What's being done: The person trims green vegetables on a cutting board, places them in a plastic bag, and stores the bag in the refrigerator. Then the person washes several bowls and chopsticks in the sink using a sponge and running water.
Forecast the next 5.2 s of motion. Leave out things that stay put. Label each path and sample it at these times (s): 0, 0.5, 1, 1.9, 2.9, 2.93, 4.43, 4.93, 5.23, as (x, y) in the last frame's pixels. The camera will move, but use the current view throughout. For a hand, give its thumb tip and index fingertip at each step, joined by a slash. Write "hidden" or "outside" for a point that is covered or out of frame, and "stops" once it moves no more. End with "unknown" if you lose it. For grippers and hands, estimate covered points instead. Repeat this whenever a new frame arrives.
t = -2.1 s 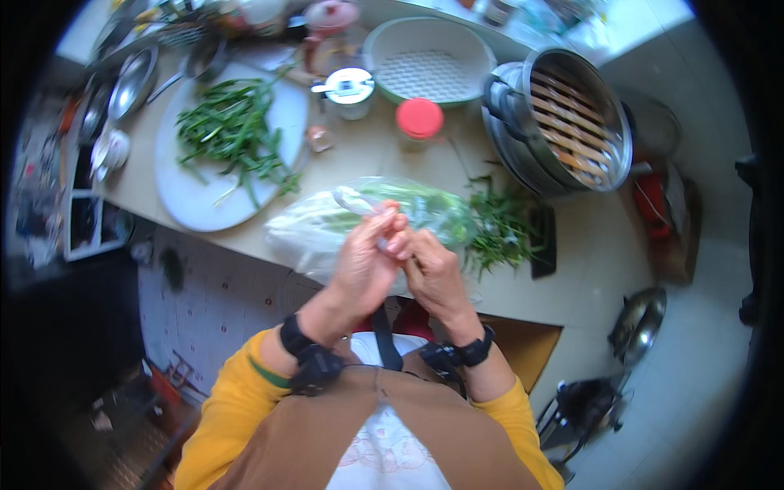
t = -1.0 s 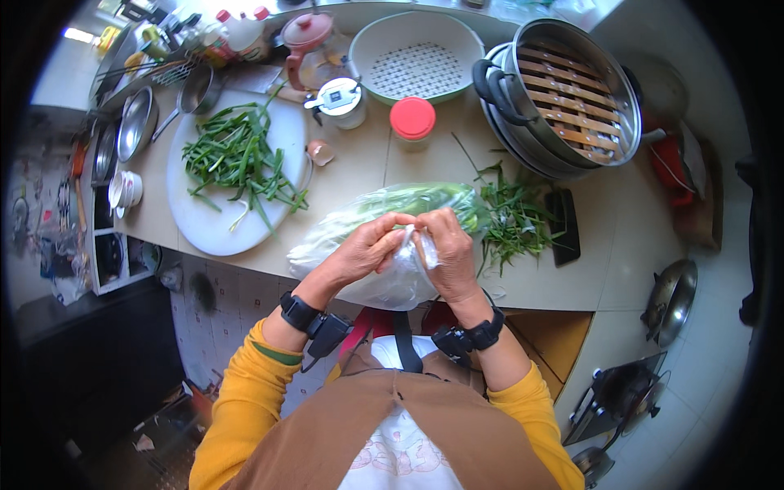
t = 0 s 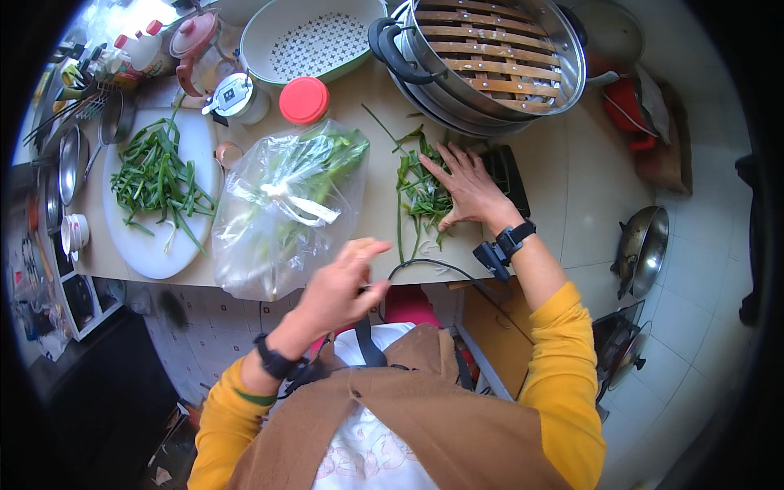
bunch of green vegetable trimmings: (426, 186) (416, 191) (401, 213) (385, 204) (385, 215) (387, 215) (348, 239) (346, 239) (341, 241)
left hand: (377, 288)/(380, 249) (442, 200)/(420, 192) (393, 202)/(394, 202) (383, 194)/(387, 194) (389, 219)/(382, 209) (390, 221)/(383, 210) (352, 226)/(345, 218) (354, 229)/(348, 222) (349, 232)/(341, 226)
right hand: (445, 225)/(422, 156) (427, 207)/(419, 189) (411, 173)/(409, 144) (396, 204)/(389, 192) (453, 235)/(457, 217) (450, 235)/(454, 217) (455, 251)/(456, 243) (451, 252)/(451, 246) (472, 249)/(464, 243)

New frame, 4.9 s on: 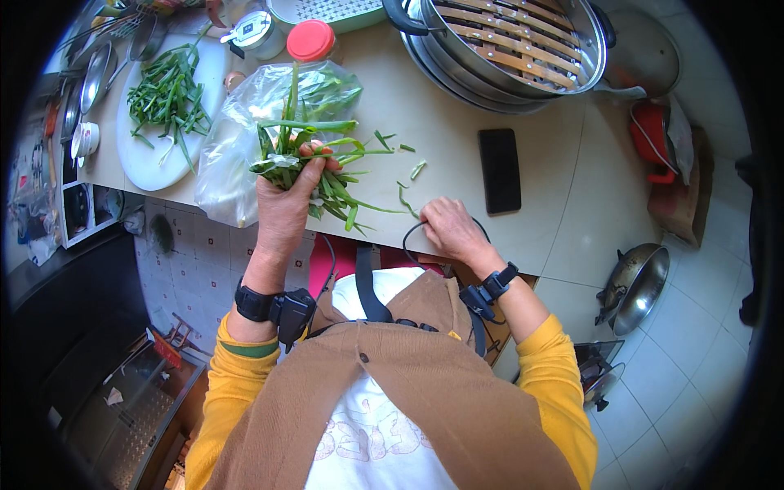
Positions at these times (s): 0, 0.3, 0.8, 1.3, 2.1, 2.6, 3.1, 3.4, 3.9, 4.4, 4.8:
bunch of green vegetable trimmings: (306, 165) (307, 166) (310, 168) (303, 177) (318, 187) (356, 173) (322, 173) (317, 182) (313, 184) (272, 209) (227, 259)
left hand: (320, 160)/(315, 152) (315, 163)/(308, 155) (327, 170)/(317, 160) (314, 179)/(304, 170) (314, 187)/(307, 179) (354, 176)/(348, 158) (323, 169)/(318, 158) (321, 176)/(316, 164) (315, 180)/(307, 164) (248, 208)/(239, 192) (175, 299)/(169, 287)
right hand: (430, 223)/(430, 217) (450, 225)/(445, 217) (427, 222)/(435, 213) (419, 185)/(422, 174) (391, 141)/(397, 136) (367, 187)/(372, 179) (413, 173)/(414, 166) (415, 183)/(418, 181) (438, 234)/(441, 234) (473, 227)/(476, 228) (329, 320)/(331, 317)

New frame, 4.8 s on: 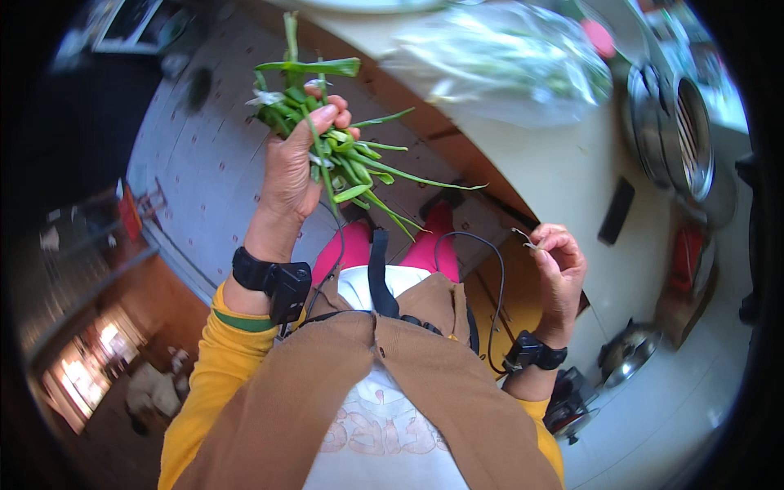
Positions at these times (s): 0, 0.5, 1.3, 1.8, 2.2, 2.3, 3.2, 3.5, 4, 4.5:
bunch of green vegetable trimmings: (321, 135) (252, 153) (170, 121) (171, 57) (179, 29) stops
left hand: (331, 111)/(322, 91) (177, 152)/(183, 146) (106, 103)/(107, 105) (123, 42)/(126, 41) (141, 4)/(144, 5) (146, 3)/(148, 3) (163, 33)/(161, 44) (159, 45)/(162, 48) (164, 32)/(174, 26) outside
right hand: (536, 255)/(541, 252) (186, 167)/(183, 157) (136, 65)/(136, 66) (128, 31)/(132, 29) (147, 9)/(150, 6) (148, 7)/(150, 3) outside outside outside outside

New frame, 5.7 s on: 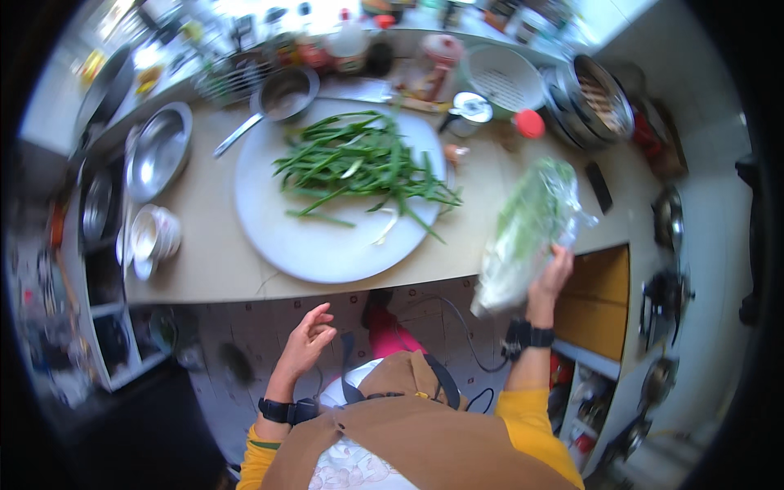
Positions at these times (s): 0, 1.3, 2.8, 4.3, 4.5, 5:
clear plastic bag of green vegetables: (529, 233) outside outside (165, 475) (161, 466) (151, 446)
dark refrigerator door with inner racks: (141, 424) (141, 424) (104, 431) (96, 394) (128, 419) (128, 419)
left hand: (332, 333)/(327, 307) outside outside (171, 483)/(172, 475) (168, 475)/(169, 466) (153, 452)/(154, 443)
right hand: (556, 248)/(554, 239) outside (136, 472)/(131, 469) (155, 427)/(160, 413) (177, 459)/(186, 453) (162, 459)/(162, 449)

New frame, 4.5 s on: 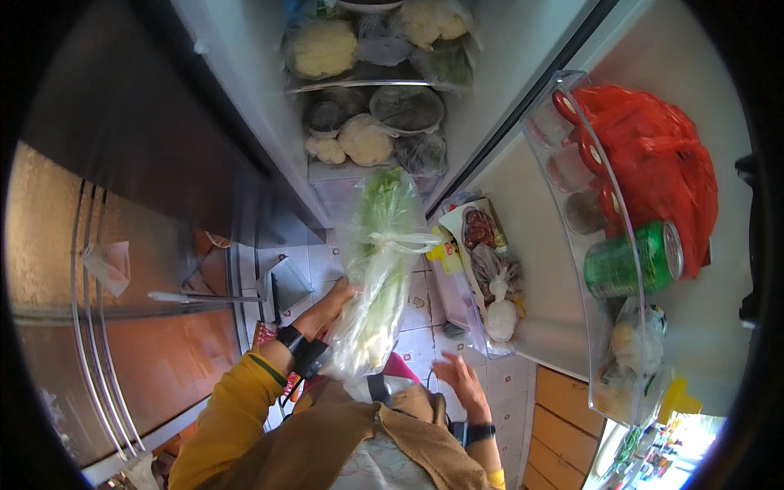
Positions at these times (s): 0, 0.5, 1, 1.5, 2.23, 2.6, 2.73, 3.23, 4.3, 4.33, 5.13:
clear plastic bag of green vegetables: (380, 269) (390, 224) (409, 233) (415, 231) (415, 215) (426, 164) (426, 149) (436, 141) (450, 128) (448, 128) (427, 133)
white dish covered in plastic wrap: (405, 109) (405, 109) (405, 109) (408, 108) (369, 137) (354, 162) (355, 164) (349, 170) (349, 199) (350, 199) (360, 179)
left hand: (362, 286)/(374, 282) (376, 220)/(378, 213) (403, 140)/(405, 140) (404, 137)/(404, 132) (337, 180)/(339, 173) (311, 207)/(313, 201) (309, 209)/(313, 203) (303, 210)/(304, 205) (298, 239)/(305, 236) (299, 240)/(305, 236) (310, 220)/(315, 213)
right hand: (459, 358)/(446, 352) (374, 254)/(386, 248) (386, 266)/(399, 257) (393, 264)/(404, 258) (397, 243)/(413, 239) (404, 200)/(419, 195) (407, 180)/(421, 177) (437, 122)/(449, 112) (450, 100)/(461, 89) (450, 100)/(461, 90) (427, 120)/(429, 111)

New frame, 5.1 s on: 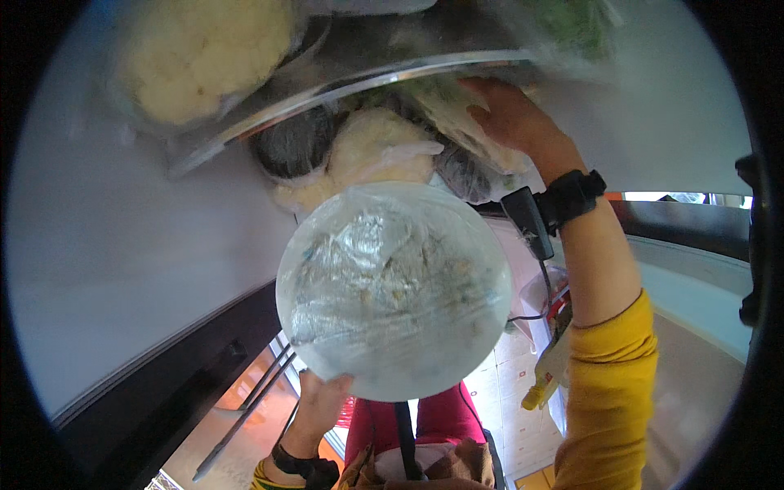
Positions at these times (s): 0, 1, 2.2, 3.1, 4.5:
clear plastic bag of green vegetables: (472, 122) (524, 112) (524, 112) (524, 112) hidden
white dish covered in plastic wrap: (393, 292) (425, 67) (428, 56) (428, 56) hidden
dark refrigerator door with inner racks: (680, 361) (680, 361) (680, 361) hidden (741, 314)
left hand: (343, 378)/(342, 347) (378, 103)/(391, 102) (407, 166)/(385, 140) (423, 421)/(422, 397) (468, 474)/(479, 458)
right hand: (469, 103)/(465, 78) (474, 94)/(483, 77) (465, 395)/(462, 379) (505, 418)/(495, 406) (549, 465)/(542, 447)

